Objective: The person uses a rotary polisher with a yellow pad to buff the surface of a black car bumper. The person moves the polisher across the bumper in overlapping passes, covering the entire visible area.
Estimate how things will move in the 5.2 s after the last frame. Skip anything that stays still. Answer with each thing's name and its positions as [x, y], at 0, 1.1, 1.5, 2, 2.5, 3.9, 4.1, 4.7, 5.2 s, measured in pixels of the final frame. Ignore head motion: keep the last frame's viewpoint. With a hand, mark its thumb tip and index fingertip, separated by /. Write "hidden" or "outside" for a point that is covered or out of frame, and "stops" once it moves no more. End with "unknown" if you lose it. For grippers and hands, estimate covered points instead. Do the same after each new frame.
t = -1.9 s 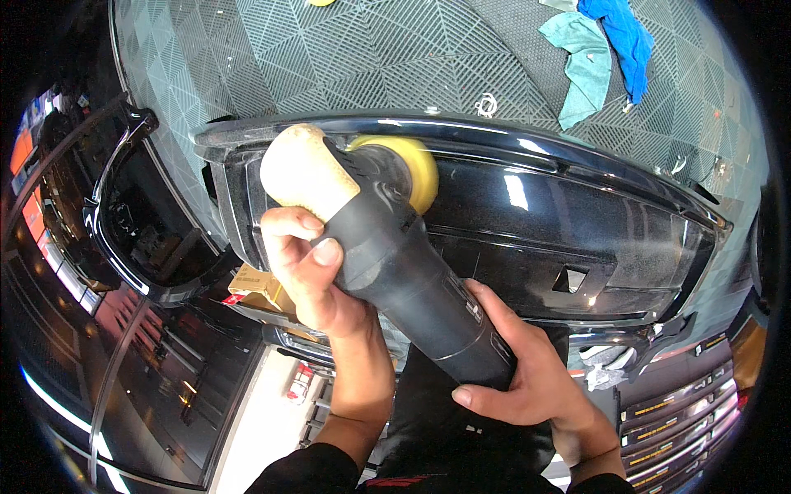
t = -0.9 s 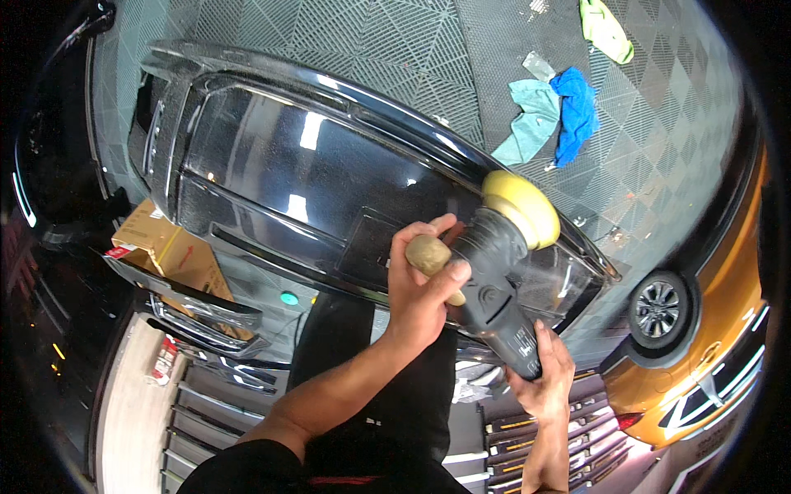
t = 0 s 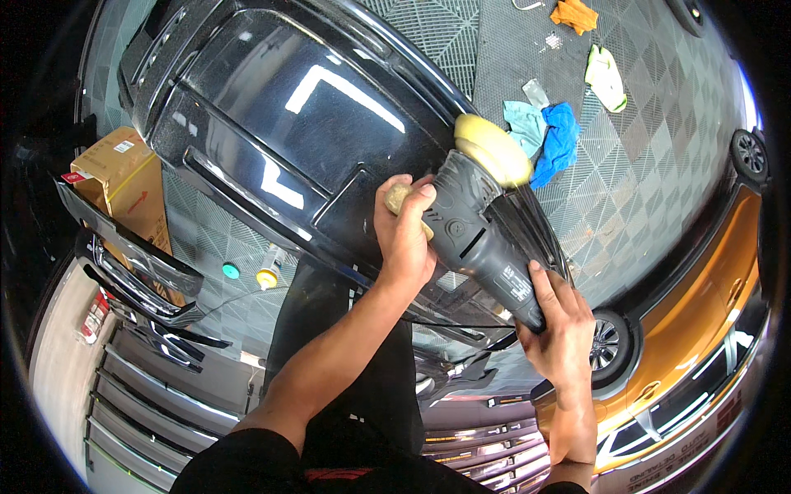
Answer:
black rotary polisher with yellow pad: [476, 222] [413, 174] [423, 185] [415, 180] [405, 169] [442, 209] [465, 233] [479, 252] [470, 245]
left hand: [427, 186]/[408, 173] [347, 121]/[336, 115] [365, 130]/[352, 122] [356, 123]/[344, 115] [345, 114]/[332, 107] [390, 160]/[375, 145] [418, 185]/[405, 166] [445, 212]/[431, 192] [433, 201]/[416, 182]
right hand: [527, 327]/[535, 261] [488, 286]/[489, 206] [485, 297]/[495, 224] [484, 289]/[491, 214] [478, 283]/[480, 199] [494, 313]/[503, 246] [503, 326]/[517, 265] [510, 337]/[526, 286] [511, 330]/[526, 280]

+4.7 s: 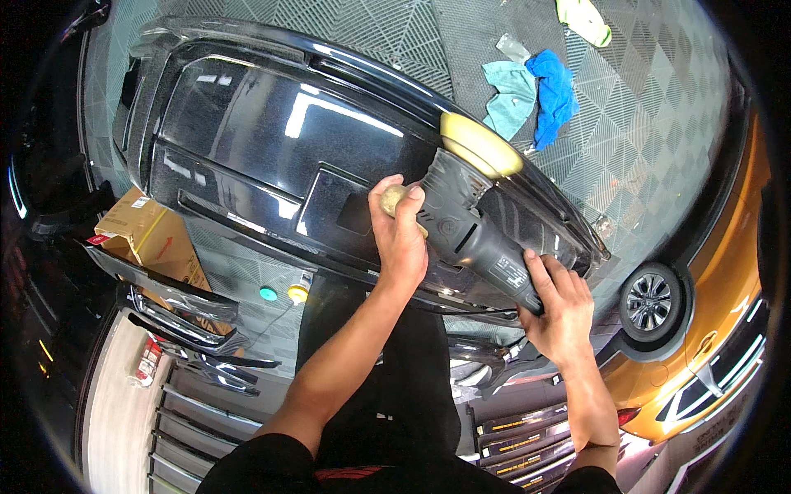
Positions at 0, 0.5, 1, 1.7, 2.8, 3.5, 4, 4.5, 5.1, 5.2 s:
black rotary polisher with yellow pad: [465, 224] [451, 218] [514, 252] [499, 239] [503, 240] [514, 251] [493, 236] [513, 246] [511, 254] [497, 248]
left hand: [412, 189]/[401, 174] [397, 181]/[383, 167] [471, 219]/[459, 203] [448, 211]/[438, 195] [455, 213]/[443, 196] [474, 219]/[459, 203] [447, 209]/[434, 193] [513, 219]/[476, 179] [537, 303]/[549, 301] [514, 301]/[528, 298]
right hand: [527, 311]/[527, 251] [525, 303]/[523, 244] [552, 330]/[558, 279] [555, 318]/[554, 263] [557, 314]/[557, 261] [558, 323]/[563, 273] [551, 313]/[551, 260] [508, 322]/[537, 275] [424, 294]/[428, 262] [432, 272]/[424, 243]

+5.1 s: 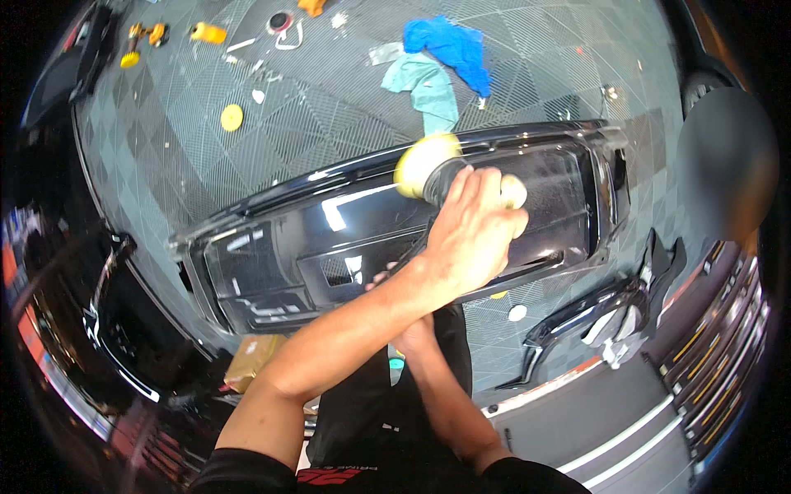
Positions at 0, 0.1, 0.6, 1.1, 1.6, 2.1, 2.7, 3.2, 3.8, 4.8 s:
black rotary polisher with yellow pad: [439, 216] [427, 220] [427, 193] [452, 186] [453, 221] [460, 218] [500, 197] [480, 204] [501, 198] [459, 206]
left hand: [496, 236]/[505, 226] [488, 248]/[500, 235] [469, 230]/[479, 226] [494, 224]/[507, 219] [464, 206]/[431, 145] [396, 215]/[403, 200] [447, 203]/[444, 198] [422, 207]/[421, 199] [439, 200]/[434, 197] [396, 213]/[394, 209]
right hand: [397, 293]/[393, 268] [390, 274]/[374, 258] [379, 242]/[363, 219] [406, 224]/[391, 204] [440, 317]/[460, 274] [547, 233]/[526, 202] [577, 205]/[552, 175] [561, 204]/[534, 176] [574, 202]/[552, 175] [544, 205]/[515, 179]

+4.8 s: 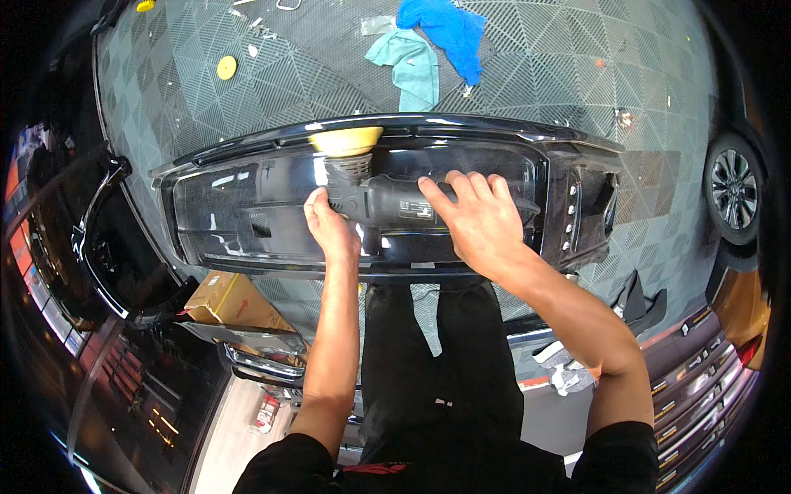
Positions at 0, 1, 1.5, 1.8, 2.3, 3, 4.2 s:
black rotary polisher with yellow pad: [371, 196] [445, 194] [465, 193] [483, 196] [456, 193] [449, 190] [343, 180]
left hand: [318, 190]/[320, 185] [390, 176]/[391, 179] [408, 171]/[412, 172] [428, 172]/[429, 172] [397, 177]/[399, 177] [393, 177]/[397, 175] [298, 179]/[307, 181]
right hand: [462, 216]/[427, 182] [522, 240]/[494, 189] [539, 243]/[514, 189] [551, 251]/[533, 197] [529, 241]/[504, 190] [526, 240]/[497, 187] [423, 210]/[376, 166]

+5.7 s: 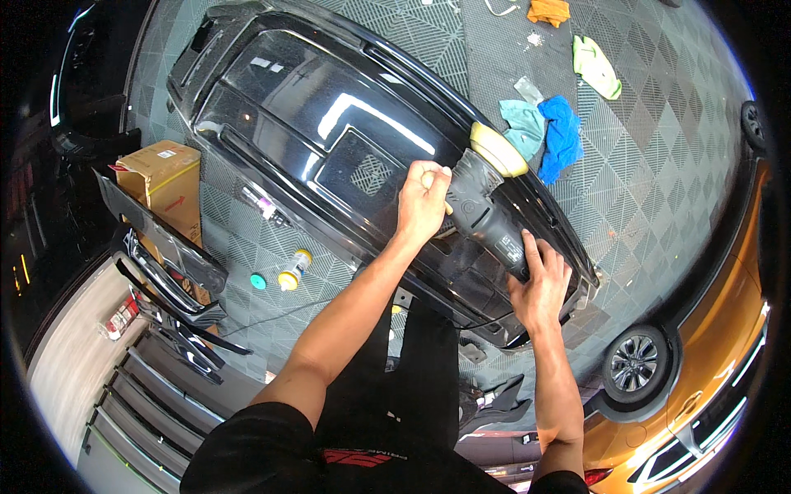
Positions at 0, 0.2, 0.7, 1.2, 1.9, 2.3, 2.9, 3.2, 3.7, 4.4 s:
black rotary polisher with yellow pad: [482, 207] [487, 211] [503, 243] [516, 231] [549, 229] [544, 216] [542, 218] [513, 212] [548, 243] [450, 203]
left hand: [449, 169]/[441, 171] [459, 176]/[446, 170] [522, 205]/[506, 166] [552, 210]/[558, 191] [602, 225]/[594, 179] [592, 207]/[570, 157] [557, 188]/[494, 141] [498, 182]/[457, 161] [608, 272]/[619, 264] [468, 268]/[475, 261]
right hand: [514, 281]/[528, 232] [509, 285]/[528, 238] [478, 315]/[504, 274] [481, 299]/[500, 271] [540, 323]/[550, 291] [530, 297]/[552, 265] [530, 296]/[565, 260] [519, 292]/[549, 249] [473, 301]/[483, 275] [414, 196]/[442, 162]

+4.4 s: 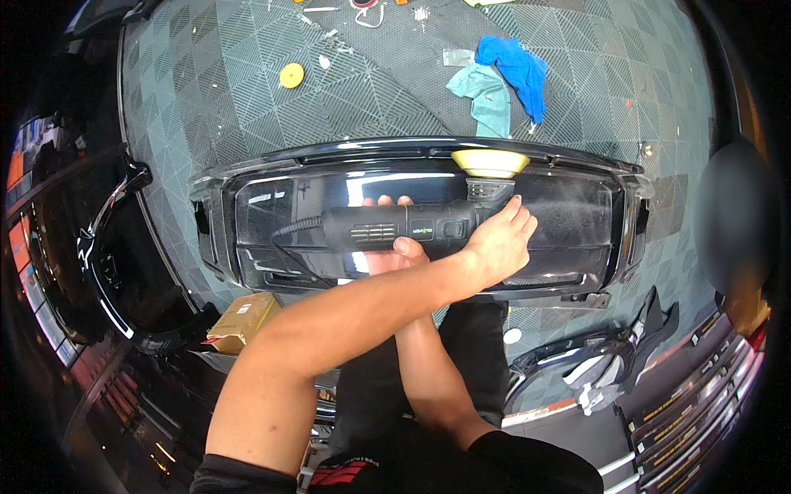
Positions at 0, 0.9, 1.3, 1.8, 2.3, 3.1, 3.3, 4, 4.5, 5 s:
black rotary polisher with yellow pad: [442, 220] [415, 213] [404, 213] [404, 212] [413, 213] [486, 217] [478, 210] stops
left hand: [504, 254]/[508, 242] [474, 245]/[482, 232] [462, 247]/[470, 235] [462, 246]/[469, 237] [478, 243]/[481, 237] [531, 186]/[525, 163] [520, 175]/[507, 151] [517, 169]/[499, 142] [514, 165]/[496, 140] [508, 187]/[492, 164]
right hand: [399, 245]/[406, 201] [367, 232]/[379, 193] [357, 232]/[367, 194] [356, 226]/[366, 192] [373, 225]/[379, 199] [468, 285]/[489, 258] [466, 280]/[488, 250] [475, 275]/[495, 244] [476, 274]/[494, 244] [468, 288]/[492, 247]

